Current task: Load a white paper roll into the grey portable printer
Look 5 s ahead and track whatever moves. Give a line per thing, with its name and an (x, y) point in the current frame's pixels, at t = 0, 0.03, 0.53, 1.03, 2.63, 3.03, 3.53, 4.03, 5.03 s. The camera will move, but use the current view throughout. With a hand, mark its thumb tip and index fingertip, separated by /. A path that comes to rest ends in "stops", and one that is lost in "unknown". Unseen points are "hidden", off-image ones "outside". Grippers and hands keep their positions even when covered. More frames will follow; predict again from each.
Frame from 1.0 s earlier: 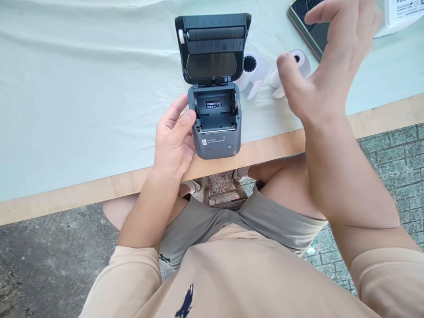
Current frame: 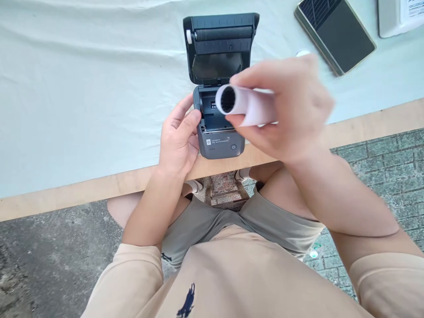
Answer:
grey portable printer: (217, 110) (218, 111) (216, 110) (217, 109) (203, 115) (203, 117) (205, 123) (205, 123) (208, 118)
white paper roll with wide black core: (239, 103) (237, 106) (217, 118) (216, 124) (207, 125) (207, 129) (207, 144) (206, 144) (213, 133)
left hand: (199, 108)/(201, 94) (199, 108)/(201, 93) (198, 108)/(199, 96) (197, 109)/(200, 95) (208, 141)/(191, 97) (208, 147)/(193, 99) (189, 128)/(193, 101) (188, 122)/(193, 100) (180, 108)/(184, 96)

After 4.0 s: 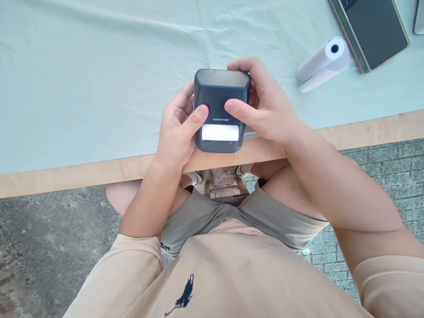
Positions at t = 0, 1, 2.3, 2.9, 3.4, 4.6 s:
grey portable printer: (221, 110) (225, 104) (224, 98) (225, 96) (225, 96) (220, 98)
white paper roll with narrow core: (323, 63) (323, 63) (323, 63) (323, 63) (323, 63) (253, 85)
white paper roll with wide black core: (220, 133) (226, 122) (243, 85) (310, 33) (284, 57) (284, 57)
left hand: (205, 105)/(210, 83) (195, 91)/(199, 78) (196, 93)/(203, 79) (197, 91)/(204, 79) (194, 91)/(202, 80) (198, 89)/(204, 78)
right hand: (223, 106)/(225, 76) (240, 100)/(250, 53) (257, 99)/(248, 47) (281, 57)/(298, 39) (268, 86)/(287, 30) (232, 96)/(227, 62)

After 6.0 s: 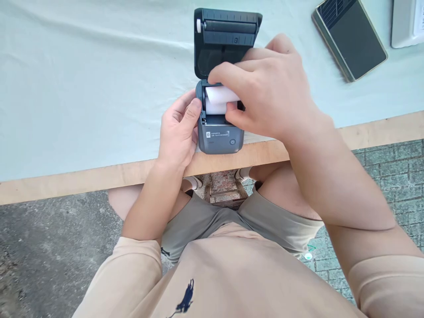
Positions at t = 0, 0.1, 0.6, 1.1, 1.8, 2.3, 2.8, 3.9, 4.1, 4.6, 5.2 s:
grey portable printer: (221, 104) (221, 104) (220, 104) (221, 104) (221, 114) (220, 116) (222, 114) (222, 103) stops
white paper roll with narrow core: (221, 100) (223, 101) (221, 119) (221, 119) (224, 135) (221, 138) (224, 137) (224, 113) (222, 116) (223, 118) (364, 25)
left hand: (197, 95)/(206, 89) (197, 95)/(206, 90) (207, 115)/(206, 89) (219, 140)/(207, 87) (207, 114)/(203, 91) (211, 116)/(205, 91) (197, 101)/(201, 89) (201, 104)/(202, 86) stops
right hand: (236, 100)/(219, 89) (240, 99)/(228, 94) (227, 134)/(226, 135) (258, 66)/(255, 8) (233, 111)/(228, 98) (227, 116)/(228, 79) (232, 106)/(228, 80) (242, 81)/(250, 85) (232, 105)/(226, 103) (231, 116)/(216, 102) (359, 18)/(359, 20)

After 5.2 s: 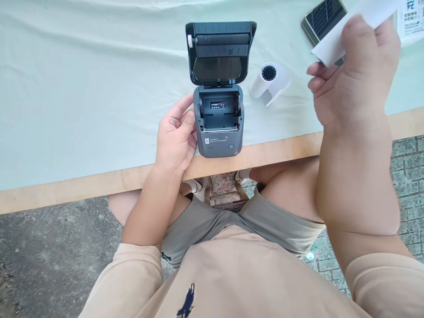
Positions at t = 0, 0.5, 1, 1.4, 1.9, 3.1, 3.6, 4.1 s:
white paper roll with narrow core: (348, 34) (304, 66) hidden hidden hidden (300, 76) stops
white paper roll with wide black core: (268, 82) (268, 82) (264, 80) (267, 82) hidden (219, 111) (218, 122) (219, 122)
left hand: (196, 109)/(197, 95) (194, 109)/(196, 95) (195, 110)/(196, 96) (194, 109)/(196, 95) (195, 108)/(196, 95) (194, 107)/(196, 94) (196, 113)/(198, 95) (215, 137)/(197, 94)
right hand: (343, 27)/(344, 29) (298, 85)/(309, 46) (262, 79)/(263, 68) (256, 95)/(255, 72) unknown

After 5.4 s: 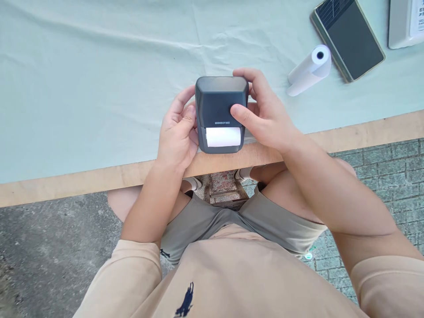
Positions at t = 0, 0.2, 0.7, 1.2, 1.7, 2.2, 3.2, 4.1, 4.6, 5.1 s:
grey portable printer: (222, 113) (221, 110) (219, 113) (217, 112) (219, 102) (220, 103) (219, 101) (220, 98) (217, 100) (215, 98)
white paper roll with narrow core: (309, 70) (309, 70) (309, 70) (309, 70) (309, 70) (309, 70) (309, 70) (252, 94) (222, 106) (215, 120)
white paper roll with wide black core: (223, 136) (221, 137) (221, 139) (218, 139) (220, 115) (221, 120) (264, 78) (266, 83) stops
left hand: (193, 100)/(196, 89) (189, 95)/(200, 89) (177, 88)/(214, 92) (177, 90)/(206, 97) (176, 92)/(206, 96) (179, 93)/(206, 101) (178, 91)/(210, 94) (178, 88)/(209, 93) (176, 91)/(205, 96) (176, 91)/(203, 102)
right hand: (230, 107)/(229, 78) (233, 112)/(229, 72) (236, 111)/(230, 72) (225, 137)/(228, 70) (233, 89)/(247, 106) (235, 111)/(219, 100) (260, 98)/(266, 63) unknown

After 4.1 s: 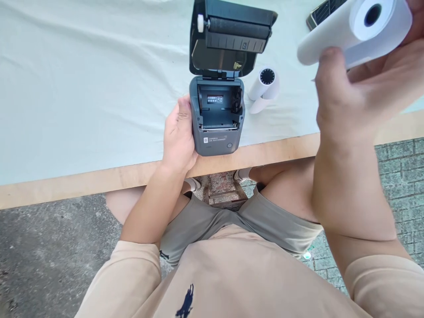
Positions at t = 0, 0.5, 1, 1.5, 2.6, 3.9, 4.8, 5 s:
grey portable printer: (217, 101) (214, 102) (212, 100) (213, 101) (213, 113) (220, 116) (224, 105) (221, 104)
white paper roll with narrow core: (248, 97) (219, 109) (212, 122) (214, 121) (219, 138) (224, 142) (227, 120) (223, 119)
left hand: (175, 91)/(206, 96) (173, 94)/(203, 98) (173, 94)/(200, 104) (220, 140)/(203, 99) (206, 115)/(207, 101) (186, 99)/(210, 101) stops

